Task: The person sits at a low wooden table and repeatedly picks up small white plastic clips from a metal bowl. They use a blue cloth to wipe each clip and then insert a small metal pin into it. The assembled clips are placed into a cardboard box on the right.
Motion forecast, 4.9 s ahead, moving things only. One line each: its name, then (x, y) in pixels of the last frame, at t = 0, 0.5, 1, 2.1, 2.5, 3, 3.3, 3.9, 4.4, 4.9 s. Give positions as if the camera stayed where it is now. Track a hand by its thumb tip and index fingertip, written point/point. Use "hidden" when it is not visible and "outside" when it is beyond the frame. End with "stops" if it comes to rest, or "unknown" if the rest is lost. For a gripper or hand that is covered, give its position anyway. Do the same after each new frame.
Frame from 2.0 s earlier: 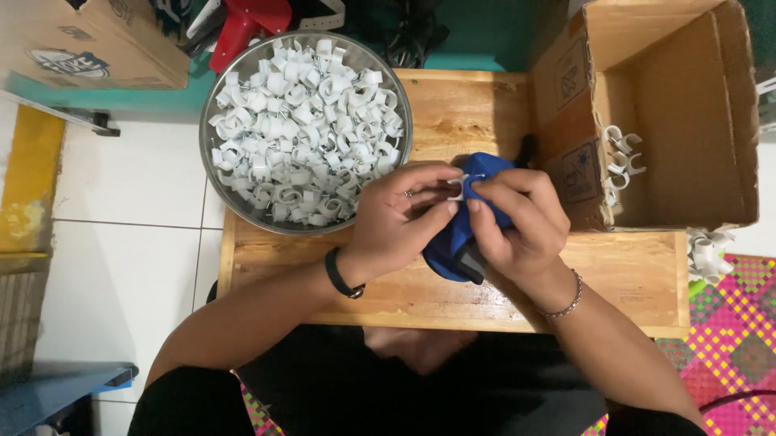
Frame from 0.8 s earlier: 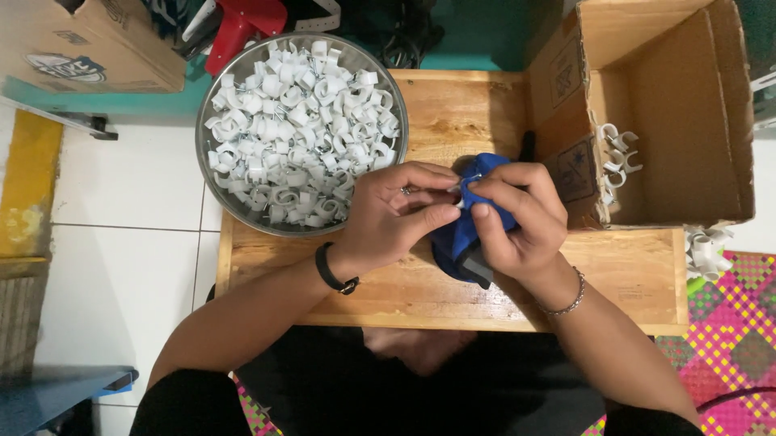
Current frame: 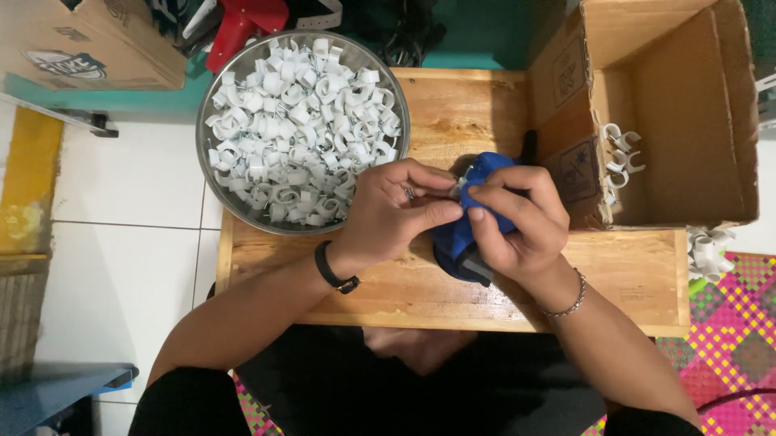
white plastic clip: (458, 188) (459, 187) (459, 195) (463, 202) (463, 205) (462, 192) (466, 208) stops
left hand: (460, 207)/(450, 180) (457, 206)/(449, 177) (465, 210)/(460, 174) (463, 212)/(462, 179) (466, 212)/(469, 184) (459, 205)/(463, 175) (468, 218)/(469, 185) (469, 215)/(462, 179) (471, 222)/(466, 181) (469, 223)/(467, 190)

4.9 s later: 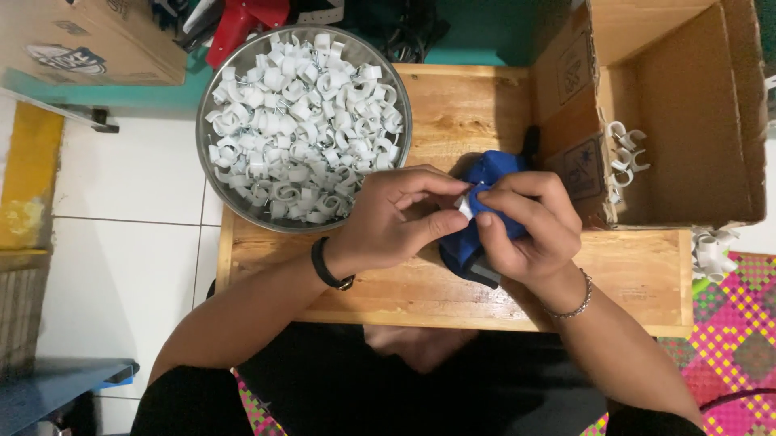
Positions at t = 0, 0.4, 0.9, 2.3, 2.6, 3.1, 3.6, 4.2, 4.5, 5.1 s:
white plastic clip: (463, 205) (459, 197) (452, 200) (460, 187) (460, 188) (463, 191) (456, 185) (459, 195) stops
left hand: (471, 221)/(469, 188) (461, 209)/(460, 180) (456, 192)/(457, 176) (451, 187)/(449, 174) (454, 193)/(452, 180) (460, 196)/(463, 181) (450, 188)/(451, 174) (461, 203)/(455, 184) (461, 203)/(456, 189) (464, 213)/(462, 176)
right hand: (480, 208)/(477, 193) (476, 210)/(474, 195) (470, 211)/(467, 198) (477, 221)/(472, 204) (474, 213)/(474, 199) (473, 209)/(466, 194) (471, 197)/(470, 187) (479, 199)/(478, 187) (479, 197)/(477, 185) (467, 222)/(463, 209)

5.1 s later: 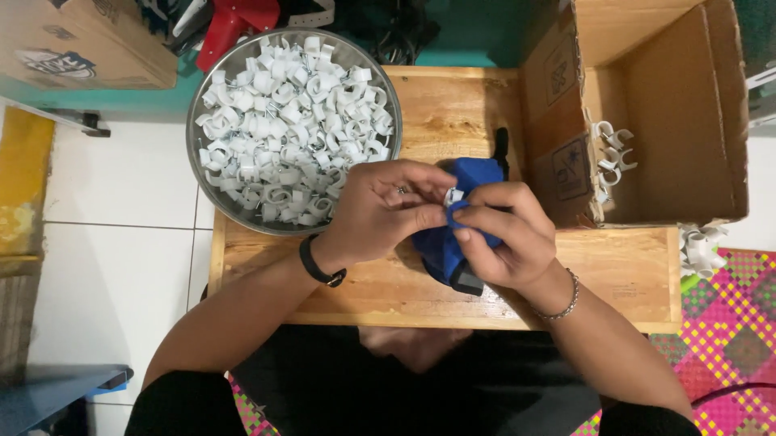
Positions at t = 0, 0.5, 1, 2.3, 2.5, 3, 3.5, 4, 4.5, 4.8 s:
left hand: (453, 214)/(451, 178) (453, 205)/(454, 179) (457, 206)/(455, 182) (451, 201)/(452, 179) (455, 210)/(455, 185) (448, 198)/(448, 180) (446, 193)/(448, 180) (447, 197)/(450, 177) (443, 195)/(447, 179) (442, 192)/(445, 177)
right hand: (457, 223)/(452, 210) (465, 203)/(462, 189) (469, 201)/(460, 189) (463, 209)/(454, 199) (470, 198)/(463, 186) (463, 203)/(457, 191) (471, 203)/(466, 194) (473, 200)/(472, 184) (461, 203)/(457, 193) (466, 200)/(464, 187)

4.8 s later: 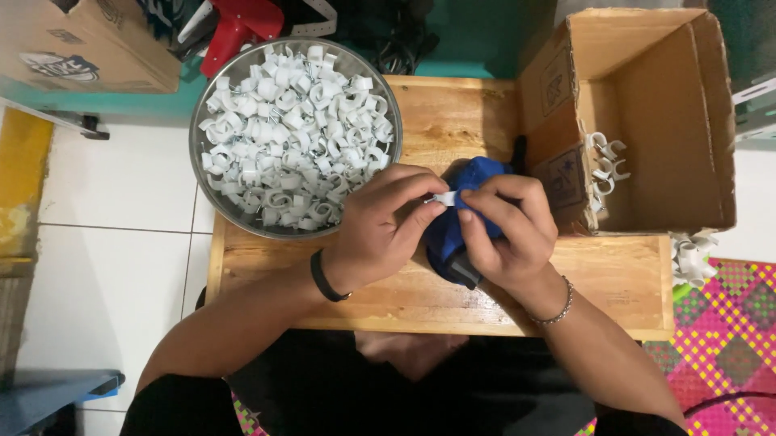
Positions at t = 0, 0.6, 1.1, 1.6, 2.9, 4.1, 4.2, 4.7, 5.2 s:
blue cloth: (457, 223) (460, 224) (477, 230) (671, 305) (410, 277) (472, 244) (471, 242) (461, 239) (463, 238)
white plastic clip: (445, 199) (451, 197) (463, 193) (667, 194) hidden hidden hidden hidden hidden
left hand: (443, 199)/(446, 184) (445, 198)/(445, 182) (463, 205)/(457, 187) (657, 201)/(659, 187) (301, 204)/(299, 182) (470, 215)/(464, 177) (473, 213)/(471, 177) (459, 204)/(455, 172) (456, 207)/(448, 178)
right hand: (466, 207)/(464, 195) (471, 200)/(469, 186) (495, 197)/(493, 184) outside (352, 206)/(353, 192) (482, 207)/(499, 184) (485, 197)/(491, 181) (463, 209)/(466, 200) (470, 195)/(477, 180)

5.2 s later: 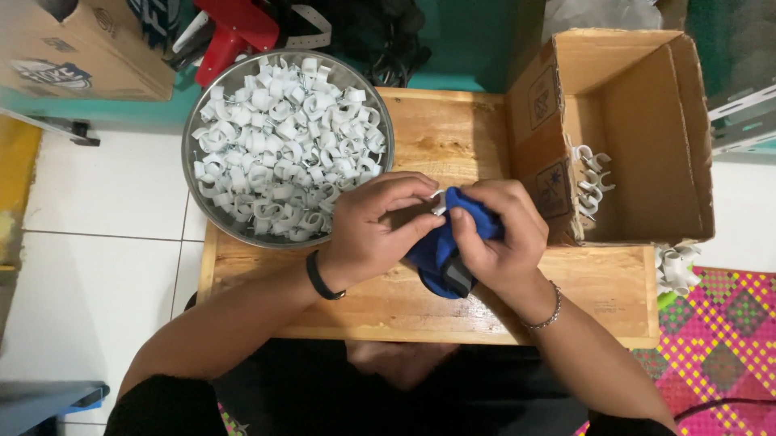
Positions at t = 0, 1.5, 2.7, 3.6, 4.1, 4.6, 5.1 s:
right hand: (455, 203)/(462, 189) (449, 208)/(449, 201) (458, 209)/(456, 200) (446, 222)/(448, 213) (448, 226)/(447, 216) (461, 216)/(460, 203) (459, 212)/(458, 201)

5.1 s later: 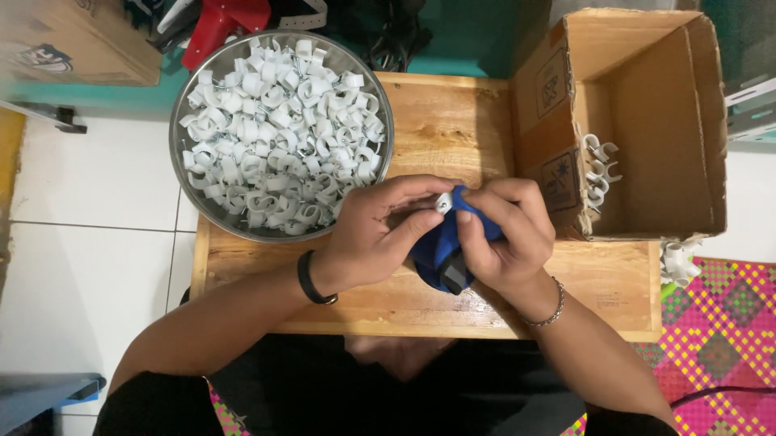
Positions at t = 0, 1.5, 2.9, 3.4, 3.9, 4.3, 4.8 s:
white plastic clip: (444, 202) (445, 209) (446, 193) (456, 188) (443, 192) (451, 186) (448, 186)

